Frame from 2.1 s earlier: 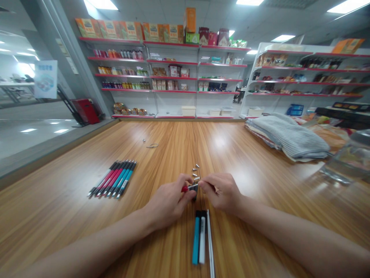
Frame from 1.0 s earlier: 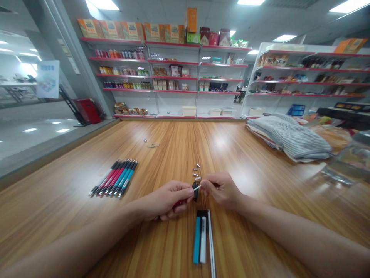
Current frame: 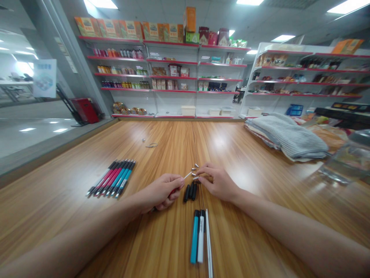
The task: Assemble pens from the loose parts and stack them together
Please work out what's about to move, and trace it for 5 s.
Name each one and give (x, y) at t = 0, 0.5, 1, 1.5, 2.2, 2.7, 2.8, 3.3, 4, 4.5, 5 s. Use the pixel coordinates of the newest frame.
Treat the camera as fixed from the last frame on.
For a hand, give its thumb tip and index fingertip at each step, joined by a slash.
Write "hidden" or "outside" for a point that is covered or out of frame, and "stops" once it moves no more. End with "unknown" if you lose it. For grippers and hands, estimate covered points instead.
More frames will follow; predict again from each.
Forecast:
white pen refill: (187, 175) (188, 176) (188, 177) (188, 177) (191, 183) stops
black pen grip: (194, 192) (194, 192) (194, 192) (194, 192) (194, 192) (194, 192) (194, 192) (194, 192) (196, 195) (201, 175) (203, 172)
left hand: (186, 178)/(178, 189) (187, 178)/(178, 190) (187, 179)/(179, 191) (188, 179)/(178, 192) (191, 187)/(180, 197) (191, 187)/(181, 197) (191, 186)/(181, 197) (190, 185)/(181, 196) (188, 185)/(179, 195) stops
right hand: (202, 179)/(197, 177) (201, 183)/(199, 181) (201, 183)/(200, 183) (205, 180)/(204, 181) (205, 176)/(204, 178) (199, 181)/(196, 182) (202, 176)/(197, 175) (201, 179)/(198, 179) (204, 197)/(196, 195) (206, 179)/(199, 174) (208, 170)/(208, 169)

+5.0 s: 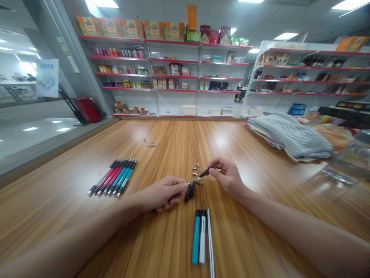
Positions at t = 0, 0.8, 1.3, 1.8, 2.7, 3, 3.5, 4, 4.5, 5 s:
red pen barrel: (175, 195) (181, 193) (179, 198) (178, 198) (178, 199) (179, 196) (178, 197) (179, 198) (179, 199) (173, 182)
black pen grip: (205, 172) (190, 190) (194, 186) (194, 187) (195, 187) (193, 188) (193, 190) (193, 190) (194, 188) (173, 162)
left hand: (190, 186)/(179, 197) (192, 196)/(189, 195) (190, 188)/(189, 195) (190, 184)/(187, 198) (192, 186)/(188, 199) (189, 179)/(186, 200) (188, 180)/(183, 205) (189, 181)/(186, 203) (194, 191)/(190, 205) (175, 169)/(176, 176)
right hand: (209, 169)/(210, 168) (198, 186)/(199, 187) (199, 189)/(198, 187) (198, 189)/(198, 188) (197, 192)/(195, 187) (196, 191)/(196, 187) (196, 194)/(196, 191) (195, 195)/(201, 197) (196, 193)/(202, 198) (203, 176)/(201, 172)

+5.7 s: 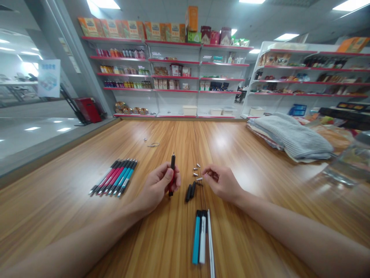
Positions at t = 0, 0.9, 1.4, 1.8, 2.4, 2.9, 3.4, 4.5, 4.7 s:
red pen barrel: (172, 182) (177, 184) (176, 182) (176, 181) (179, 185) (179, 184) (177, 180) (181, 179) (182, 179)
black pen grip: (173, 161) (188, 180) (187, 178) (187, 177) (191, 181) (191, 182) (188, 177) (191, 177) (192, 178)
left hand: (173, 171)/(178, 174) (186, 185)/(189, 184) (185, 182)/(187, 182) (184, 181)/(186, 181) (188, 186)/(192, 185) (188, 187)/(193, 185) (185, 181)/(188, 182) stops
right hand: (205, 176)/(204, 177) (206, 176)/(200, 173) (203, 178)/(196, 177) (202, 178)/(194, 176) (200, 181)/(193, 181) (200, 181)/(194, 182) (201, 177)/(198, 179) stops

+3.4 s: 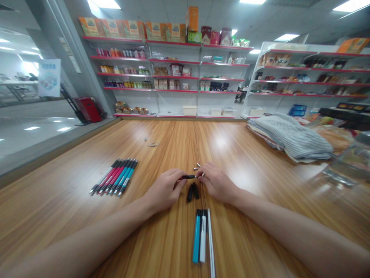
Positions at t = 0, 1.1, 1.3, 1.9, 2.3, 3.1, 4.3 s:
red pen barrel: (177, 180) (182, 179) (183, 179) (182, 182) (182, 182) (182, 181) (193, 180)
black pen grip: (188, 177) (191, 177) (192, 178) (191, 179) (192, 179) (192, 179) (177, 186)
silver pen tip: (197, 177) (198, 177) (198, 177) (197, 178) (197, 178) (198, 178) (167, 190)
left hand: (186, 180)/(188, 182) (186, 181)/(191, 179) (187, 182)/(190, 180) (188, 183)/(188, 182) (188, 183)/(188, 182) (187, 183)/(188, 182) (187, 189)/(186, 186)
right hand: (201, 177)/(199, 179) (199, 178)/(197, 179) (200, 177)/(198, 179) (199, 178)/(198, 181) (199, 178)/(198, 181) (200, 178)/(199, 181) (198, 181)/(196, 172)

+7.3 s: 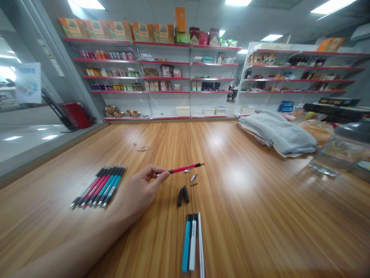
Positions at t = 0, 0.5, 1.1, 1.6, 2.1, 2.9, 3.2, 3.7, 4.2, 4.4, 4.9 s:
red pen barrel: (184, 168) (184, 167) (187, 183) (188, 183) (192, 185) (188, 184) (189, 180) (106, 157) (80, 188) stops
black pen grip: (164, 173) (164, 172) (171, 179) (173, 179) (177, 183) (174, 183) (175, 178) (109, 169) (72, 200) stops
silver pen tip: (156, 175) (155, 175) (161, 177) (164, 177) (165, 182) (165, 178) (165, 176) (111, 177) (67, 206) stops
left hand: (167, 174)/(165, 173) (166, 174)/(165, 172) (170, 179)/(168, 176) (171, 181)/(168, 177) (175, 186)/(172, 183) (167, 185)/(167, 184) (170, 181)/(169, 177) (108, 140)/(105, 143) (96, 153)/(87, 164) (103, 168)/(92, 173) (98, 173)/(98, 172)

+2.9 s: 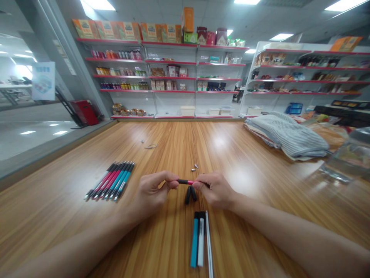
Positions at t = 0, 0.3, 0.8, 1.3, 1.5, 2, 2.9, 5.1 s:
red pen barrel: (196, 183) (197, 179) (118, 153) (93, 181) (93, 182) (92, 183) (94, 183) (100, 195)
black pen grip: (183, 181) (183, 176) (120, 164) (85, 193) (85, 193) (83, 195) (85, 195) hidden
silver pen tip: (174, 176) (174, 174) (122, 172) (81, 198) (81, 199) (79, 201) (81, 200) hidden
left hand: (175, 183)/(176, 182) (179, 179)/(177, 175) (121, 137)/(117, 140) (108, 149)/(99, 159) (113, 163)/(103, 168) (109, 169)/(108, 167) (113, 166)/(109, 167) (139, 165)/(122, 163)
right hand: (195, 184)/(200, 191) (195, 182)/(196, 183) (203, 170)/(199, 174) (203, 169)/(199, 173) (203, 170)/(199, 173) (202, 170)/(199, 174) (203, 169)/(199, 173) (205, 166)/(202, 174)

